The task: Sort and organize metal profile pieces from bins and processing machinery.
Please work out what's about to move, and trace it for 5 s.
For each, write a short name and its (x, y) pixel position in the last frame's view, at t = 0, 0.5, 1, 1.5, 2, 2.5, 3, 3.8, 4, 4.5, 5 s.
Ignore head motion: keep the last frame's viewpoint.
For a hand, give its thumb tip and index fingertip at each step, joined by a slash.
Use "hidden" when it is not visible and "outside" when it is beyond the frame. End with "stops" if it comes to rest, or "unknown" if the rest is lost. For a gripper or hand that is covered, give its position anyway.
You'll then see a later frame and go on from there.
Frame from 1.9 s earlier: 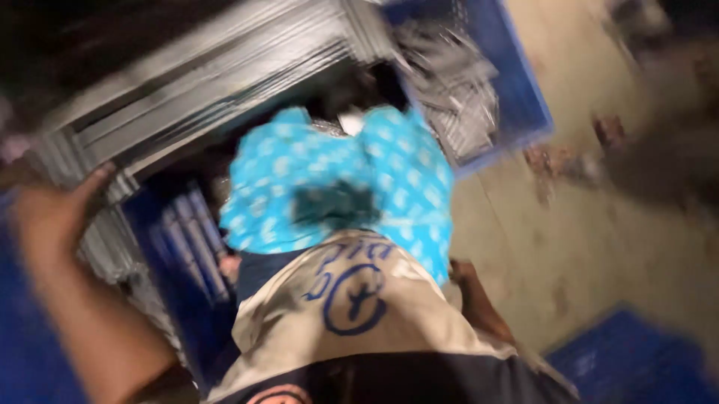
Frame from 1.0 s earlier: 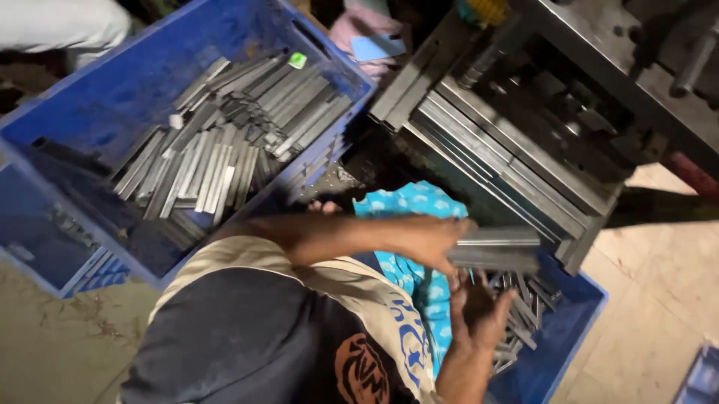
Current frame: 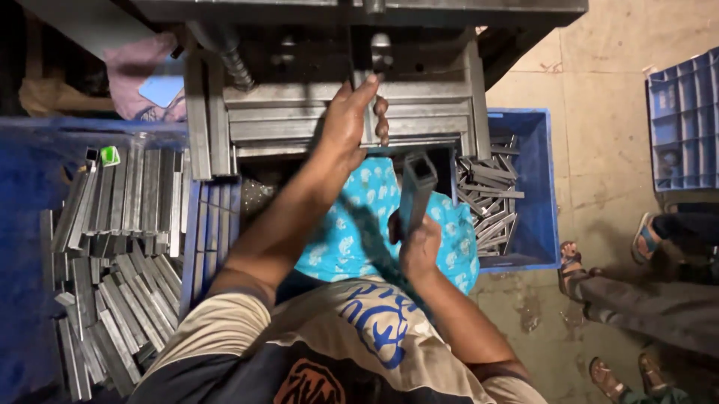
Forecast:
square metal tube: (361, 84) (369, 88) (401, 49) (401, 49) (431, 94) (420, 215) (443, 215) (398, 223) (393, 191) (362, 99) (408, 94)
square metal tube: (415, 202) (399, 188) (446, 196) (409, 209) (384, 151) (382, 101) (377, 96) (390, 88) (394, 87) (407, 179) (417, 216)
left hand: (373, 81)/(381, 82) (381, 74)/(388, 81) (398, 92)/(402, 76) (386, 108)/(393, 94) (382, 177)/(390, 160) (389, 67)/(393, 77) (384, 74)/(389, 80) (396, 82)/(411, 92) (371, 215)/(377, 195) (374, 77)/(374, 85) (388, 184)/(393, 176)
right hand: (417, 227)/(396, 226) (410, 212)/(391, 222) (448, 251)/(438, 226) (449, 241)/(415, 226) (411, 90)/(389, 98) (438, 234)/(422, 253) (446, 240)/(425, 226) (430, 257)/(407, 242) (444, 152)/(397, 173) (404, 211)/(400, 232) (454, 225)/(411, 226)

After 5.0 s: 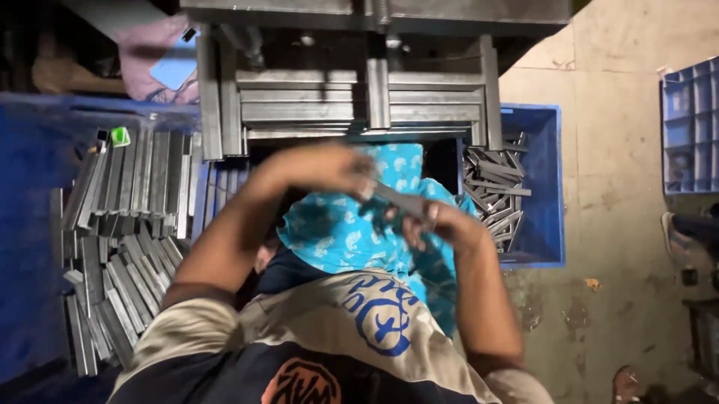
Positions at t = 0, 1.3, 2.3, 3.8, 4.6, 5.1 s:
square metal tube: (377, 81) (429, 196) (500, 193) hidden hidden hidden
square metal tube: (395, 199) (361, 64) (494, 194) hidden hidden hidden
square metal tube: hidden hidden hidden hidden (223, 78) (202, 67)
square metal tube: hidden hidden hidden hidden (243, 80) (223, 72)
left hand: (366, 171)/(372, 165) (362, 38)/(372, 51) (416, 194)/(420, 162) (363, 156)/(363, 151) (247, 111)/(188, 58) (226, 90)/(168, 41)
right hand: (432, 204)/(393, 212) (437, 247)/(417, 221) (498, 228)/(481, 229) (533, 224)/(532, 233) (503, 277)/(498, 276) (486, 307)/(488, 301)

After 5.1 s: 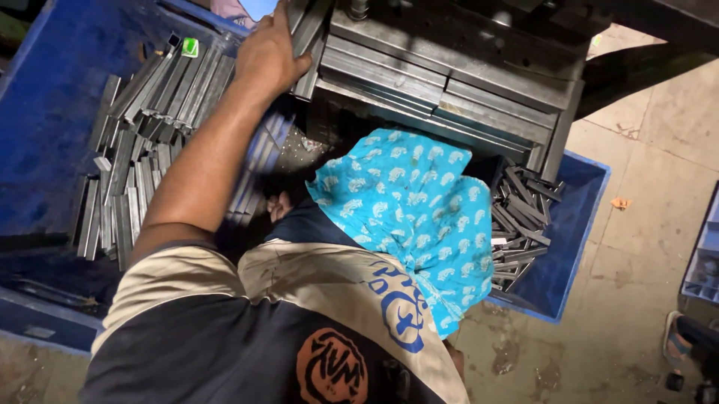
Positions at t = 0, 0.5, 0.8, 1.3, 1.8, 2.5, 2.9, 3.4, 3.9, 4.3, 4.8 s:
square metal tube: (297, 31) (240, 31) (352, 108) (331, 93) (331, 94) (346, 112) (352, 110) (387, 123) (383, 96) (385, 100) (378, 106)
square metal tube: (313, 43) (256, 28) (363, 117) (439, 128) (462, 144) (479, 149) (474, 157) (471, 194) (422, 205) (411, 249) (362, 169)
left hand: (309, 60)/outside (247, 75)/(243, 27) (346, 136)/(346, 107) (331, 123)/(340, 106) (334, 124)/(350, 108) (347, 143)/(363, 127) (351, 141)/(366, 126) (378, 157)/(387, 143) (394, 96)/(407, 91) (400, 91)/(404, 94) (392, 105)/(384, 112)
right hand: (460, 344)/(463, 339) (483, 226)/(491, 217) (366, 159)/(330, 156) (399, 172)/(403, 165) (424, 166)/(414, 187) (446, 170)/(439, 186) (439, 176)/(430, 194) (426, 215)/(420, 227) (399, 228)/(394, 238) (401, 249)/(390, 211) (368, 200)/(362, 191)

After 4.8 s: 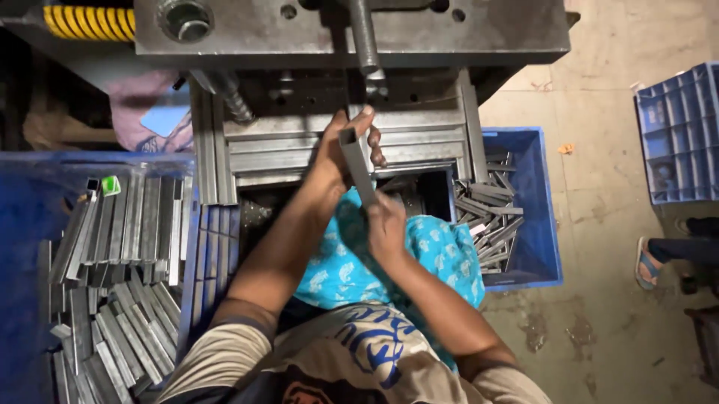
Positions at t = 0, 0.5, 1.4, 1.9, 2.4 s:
square metal tube: (358, 112) (359, 108) (370, 71) (455, 227) (475, 247)
square metal tube: (359, 174) (431, 178) (515, 119) hidden hidden
left hand: (371, 107)/(365, 115) (366, 85)/(368, 93) (365, 112)/(364, 98) (318, 128)/(307, 107) (363, 111)/(371, 86)
right hand: (374, 202)/(366, 194) (445, 207)/(418, 223) (523, 136)/(505, 161) (459, 272)/(445, 261) (490, 292)/(465, 281)

